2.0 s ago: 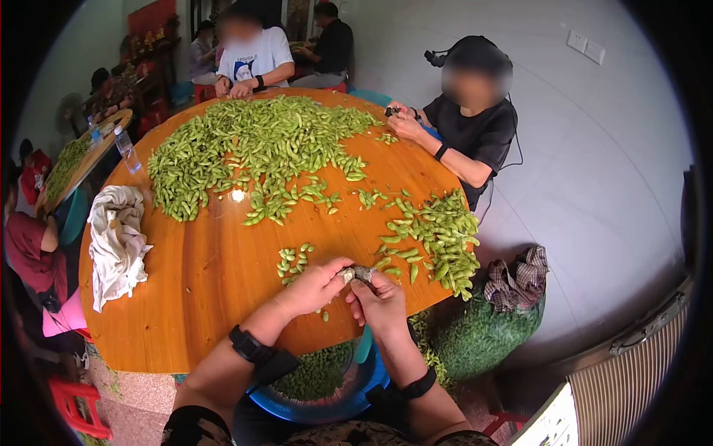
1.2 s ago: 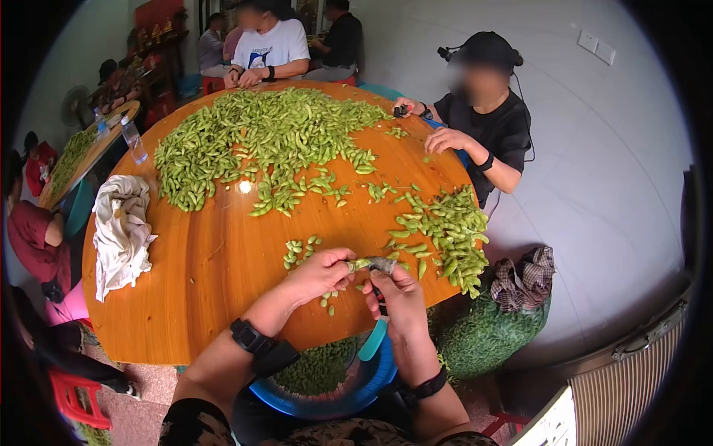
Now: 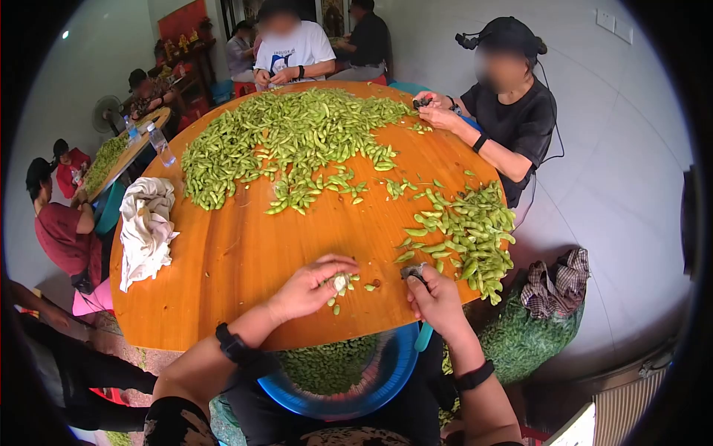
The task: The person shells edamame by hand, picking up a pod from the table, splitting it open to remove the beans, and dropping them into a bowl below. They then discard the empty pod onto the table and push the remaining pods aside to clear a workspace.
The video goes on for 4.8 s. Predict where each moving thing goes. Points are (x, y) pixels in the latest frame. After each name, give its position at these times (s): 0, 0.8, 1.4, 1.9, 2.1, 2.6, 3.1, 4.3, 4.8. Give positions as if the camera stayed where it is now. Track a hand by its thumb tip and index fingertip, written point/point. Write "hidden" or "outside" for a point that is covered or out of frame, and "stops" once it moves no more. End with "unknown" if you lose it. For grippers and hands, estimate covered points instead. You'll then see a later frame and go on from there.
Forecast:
teal-handled shelling tool: (428, 323) (427, 322) (427, 323) (381, 312) (374, 315) (370, 308) (368, 315) (371, 309) (363, 312)
left hand: (344, 284)/(357, 271) (357, 383)/(373, 377) (283, 218)/(281, 208) (338, 270)/(348, 245) (336, 272)/(343, 241) (335, 270)/(349, 248) (328, 252)/(333, 251) (327, 255)/(338, 238) (327, 266)/(341, 238)
right hand: (410, 281)/(408, 285) (410, 282)/(411, 289) (413, 282)/(409, 288) (356, 269)/(352, 272) (348, 271)/(344, 275) (349, 264)/(345, 269) (345, 264)/(340, 267) (346, 263)/(341, 260) (340, 264)/(337, 274)

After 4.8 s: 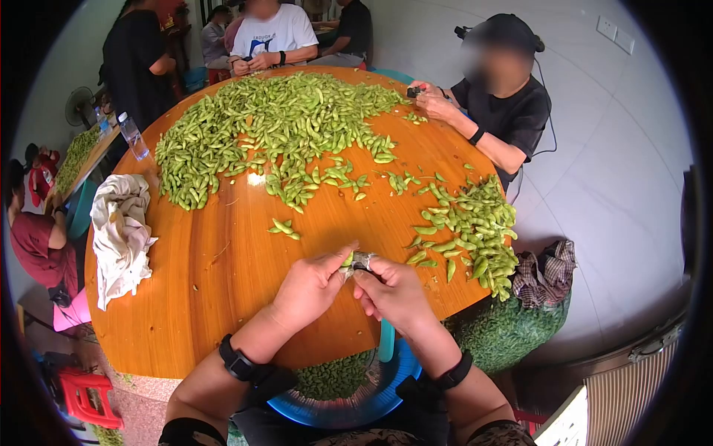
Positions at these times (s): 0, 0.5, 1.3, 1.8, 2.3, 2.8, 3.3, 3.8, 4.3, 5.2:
teal-handled shelling tool: (388, 323) (397, 311) (376, 322) (445, 311) (391, 324) (382, 327) (381, 314) (385, 325) (380, 329) (389, 328)
green edamame pod: (348, 261) (348, 265) (344, 258) (417, 257) hidden hidden hidden hidden hidden hidden
green edamame pod: (283, 227) (283, 227) (283, 227) (310, 242) (340, 257) (342, 267) (339, 264) (340, 256) (337, 262) (334, 268)
left hand: (339, 274)/(355, 242) (343, 260)/(358, 248) (336, 266)/(344, 268) (285, 249)/(292, 240) (339, 271)/(345, 250) (338, 281)/(348, 261) (330, 265)/(343, 252) (334, 278)/(340, 245) (327, 275)/(339, 246) (331, 269)/(339, 264)
right hand: (357, 273)/(355, 284) (366, 265)/(361, 272) (357, 265)/(352, 267) (432, 261)/(425, 264) (357, 275)/(348, 281) (354, 277)/(350, 284) (351, 269)/(345, 269) (350, 269)/(344, 268) (344, 283)/(340, 287) (349, 281)/(343, 280)

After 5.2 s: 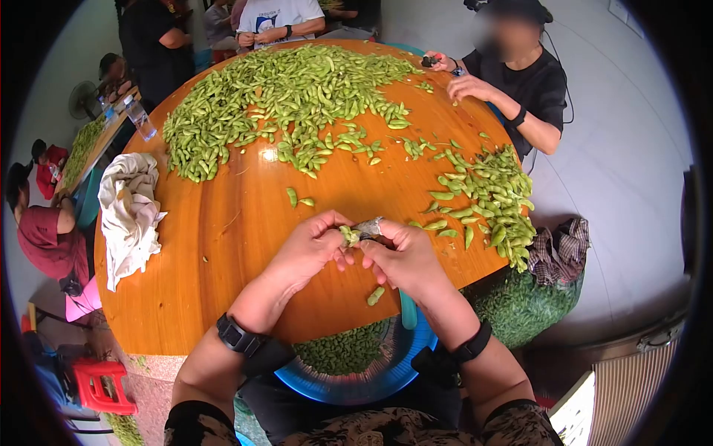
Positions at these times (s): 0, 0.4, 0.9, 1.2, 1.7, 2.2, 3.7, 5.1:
teal-handled shelling tool: (407, 295) (407, 292) (448, 278) (429, 296) (400, 281) (398, 281) (408, 302) (402, 298)
green edamame pod: (349, 234) (353, 229) (417, 228) hidden hidden hidden hidden hidden
short green edamame pod: (306, 202) (306, 202) (307, 202) (307, 202) (353, 220) (355, 222) (355, 231) (350, 244)
left hand: (346, 233)/(354, 228) (346, 234)/(359, 225) (309, 225)/(314, 209) (301, 210)/(307, 196) (345, 226)/(355, 211) (343, 226)/(354, 214) (346, 243)/(354, 221) (351, 249)/(362, 237)
right hand: (365, 245)/(359, 244) (369, 239)/(362, 236) (426, 227)/(417, 227) (392, 241)/(386, 238) (365, 232)/(355, 233) (368, 230)/(356, 232) (365, 241)/(359, 241) (368, 250)/(362, 252)

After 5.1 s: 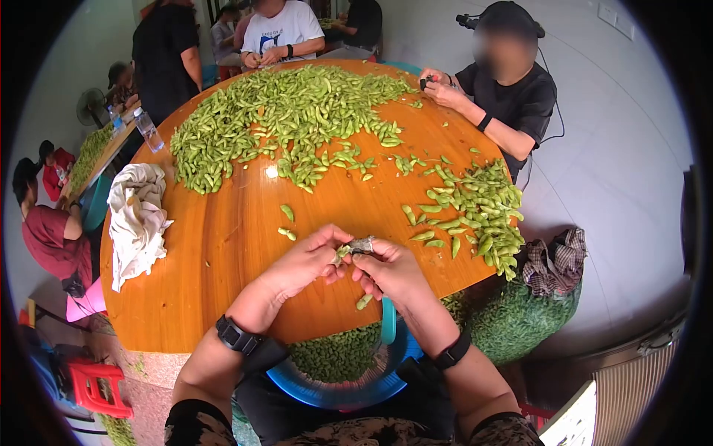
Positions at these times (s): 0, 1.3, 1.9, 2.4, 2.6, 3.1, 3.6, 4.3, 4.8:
teal-handled shelling tool: (388, 302) (394, 287) (388, 292) (380, 284) (381, 279) (382, 274) (379, 287) (407, 284) (421, 277)
short green edamame pod: (342, 253) (389, 215) stops
curved green edamame pod: (287, 212) (346, 228) (346, 236) (343, 230) (340, 228) (334, 226) (334, 227) (370, 235) (383, 226)
left hand: (341, 256)/(351, 245) (335, 234)/(347, 224) (341, 251)/(350, 233) (334, 241)/(346, 229) (334, 236)/(345, 227) (326, 227)/(339, 221) (330, 229)/(337, 229) (330, 242)/(344, 237) (334, 241)/(334, 235)
right hand: (356, 257)/(351, 259) (360, 242)/(354, 249) (357, 248)/(350, 247) (354, 242)/(347, 239) (353, 239)/(347, 236) (350, 235)/(345, 237) (349, 242)/(340, 241) (382, 240)/(376, 240) (393, 232)/(389, 232)

